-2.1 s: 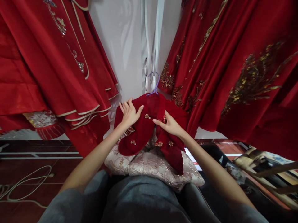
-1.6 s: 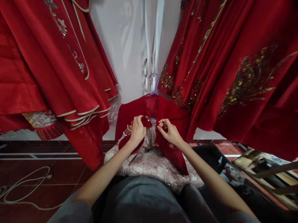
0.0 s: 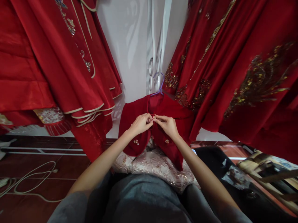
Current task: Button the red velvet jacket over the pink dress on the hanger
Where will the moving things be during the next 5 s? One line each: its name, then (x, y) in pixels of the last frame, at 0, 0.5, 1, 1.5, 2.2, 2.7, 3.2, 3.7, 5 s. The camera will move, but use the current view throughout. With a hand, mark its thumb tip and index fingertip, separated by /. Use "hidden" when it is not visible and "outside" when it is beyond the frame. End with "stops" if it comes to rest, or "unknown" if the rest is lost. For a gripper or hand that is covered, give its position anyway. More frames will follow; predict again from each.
left hand: (152, 122)/(152, 122) (153, 121)/(152, 123) (152, 125)/(154, 123) (154, 144)/(153, 141) (143, 133)/(142, 132) (136, 127)/(134, 124) (136, 124)/(136, 124) (137, 124)/(137, 124) (142, 140)/(142, 138)
right hand: (154, 120)/(154, 116) (154, 120)/(153, 115) (163, 126)/(164, 115) (158, 137)/(154, 132) (150, 141)/(153, 136) (148, 136)/(148, 131) (139, 125)/(139, 123) (139, 125)/(139, 124) (153, 132)/(151, 133)

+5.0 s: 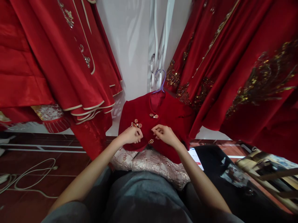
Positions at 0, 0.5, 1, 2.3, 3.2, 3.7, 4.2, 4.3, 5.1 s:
left hand: (142, 138)/(142, 136) (137, 140)/(139, 142) (137, 144)/(138, 141) (135, 134)/(136, 133) (140, 141)/(141, 141) (140, 142)/(139, 140) (143, 141)/(142, 141) (144, 140)/(142, 140) (141, 123)/(142, 123)
right hand: (153, 130)/(152, 131) (149, 147)/(151, 143) (142, 140)/(143, 139) (150, 142)/(151, 138) (145, 142)/(145, 140) (145, 142)/(144, 140) (145, 141)/(146, 140) (146, 142)/(147, 140) (154, 144)/(155, 140)

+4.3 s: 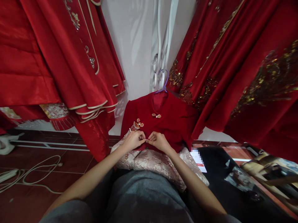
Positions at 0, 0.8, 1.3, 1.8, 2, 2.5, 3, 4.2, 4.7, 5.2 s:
red velvet jacket: (158, 123) (159, 124) (161, 125) (161, 125) (161, 125) (162, 107) (168, 113) (168, 126) stops
pink brocade dress: (154, 161) (154, 161) (154, 161) (154, 161) (154, 161) (154, 161) (158, 145) (158, 149) (160, 151) (160, 151)
left hand: (146, 139)/(144, 139) (143, 122)/(144, 123) (157, 117)/(157, 115) (155, 116)/(159, 118) (156, 116)/(156, 116) (130, 105)/(131, 98) (131, 100)/(131, 106) (139, 122)/(135, 125) (159, 130)/(156, 130) (156, 130)/(153, 131)
right hand: (148, 142)/(149, 140) (156, 143)/(157, 140) (171, 150)/(168, 147) (168, 130)/(167, 129) (166, 113)/(163, 112) (177, 106)/(187, 108) (197, 99)/(194, 117) (192, 120)/(196, 116) (199, 116)/(199, 114) (204, 119)/(203, 118)

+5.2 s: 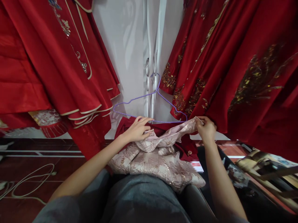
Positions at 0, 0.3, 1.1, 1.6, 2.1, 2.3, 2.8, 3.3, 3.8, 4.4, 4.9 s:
red velvet jacket: (161, 128) (161, 128) (161, 128) (161, 128) (161, 128) (161, 128) (161, 128) (122, 138) (117, 122) (121, 130) (121, 121)
pink brocade dress: (156, 154) (156, 154) (155, 154) (156, 153) (153, 149) (153, 149) (153, 147) stops
left hand: (151, 132)/(148, 134) (152, 133)/(149, 134) (153, 134)/(150, 136) (155, 125)/(157, 126) (119, 113)/(119, 116) (117, 113)/(119, 115) (134, 103)/(136, 103) (127, 125)/(124, 122) (112, 100)/(111, 100) (135, 105)/(130, 99) unknown
right hand: (197, 120)/(197, 118) (194, 120)/(194, 118) (191, 112)/(191, 110) (178, 104)/(177, 104) (179, 105)/(178, 104) (180, 104)/(178, 104) (180, 105)/(178, 105) (179, 105)/(178, 105) (180, 105)/(178, 105) (175, 101)/(173, 106) (176, 106)/(177, 105)

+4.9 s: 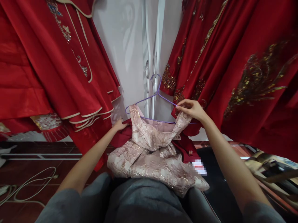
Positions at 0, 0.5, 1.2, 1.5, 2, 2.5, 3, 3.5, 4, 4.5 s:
red velvet jacket: (121, 124) (121, 115) (130, 129) (131, 127) (129, 126) (150, 114) (154, 113) (157, 113) (156, 114) (155, 125)
pink brocade dress: (155, 150) (155, 150) (157, 152) (157, 151) (157, 151) (157, 152) (151, 163) stops
right hand: (177, 107)/(178, 107) (180, 109)/(180, 112) (182, 108)/(182, 111) (182, 107)/(183, 111) (182, 107)/(183, 111) (185, 99)/(176, 115) (177, 104)/(175, 110) (200, 110)/(195, 102) (186, 118)/(187, 112) (151, 124)/(159, 115)

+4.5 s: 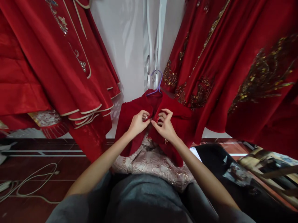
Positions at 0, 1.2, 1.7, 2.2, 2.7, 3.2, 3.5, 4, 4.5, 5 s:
left hand: (150, 120)/(149, 116) (150, 123)/(151, 120) (154, 122)/(153, 121) (154, 122)/(152, 121) (155, 121)/(154, 122) (150, 118)/(152, 120) (152, 123)/(154, 124) (154, 127)/(151, 127) (142, 129)/(144, 134) (135, 129)/(135, 127)
right hand: (152, 121)/(160, 112) (156, 120)/(155, 117) (157, 120)/(156, 114) (156, 121)/(155, 114) (156, 120)/(154, 114) (156, 133)/(153, 119) (164, 123)/(164, 118) (154, 128)/(154, 124) (145, 132)/(148, 129) (148, 131)/(149, 127)

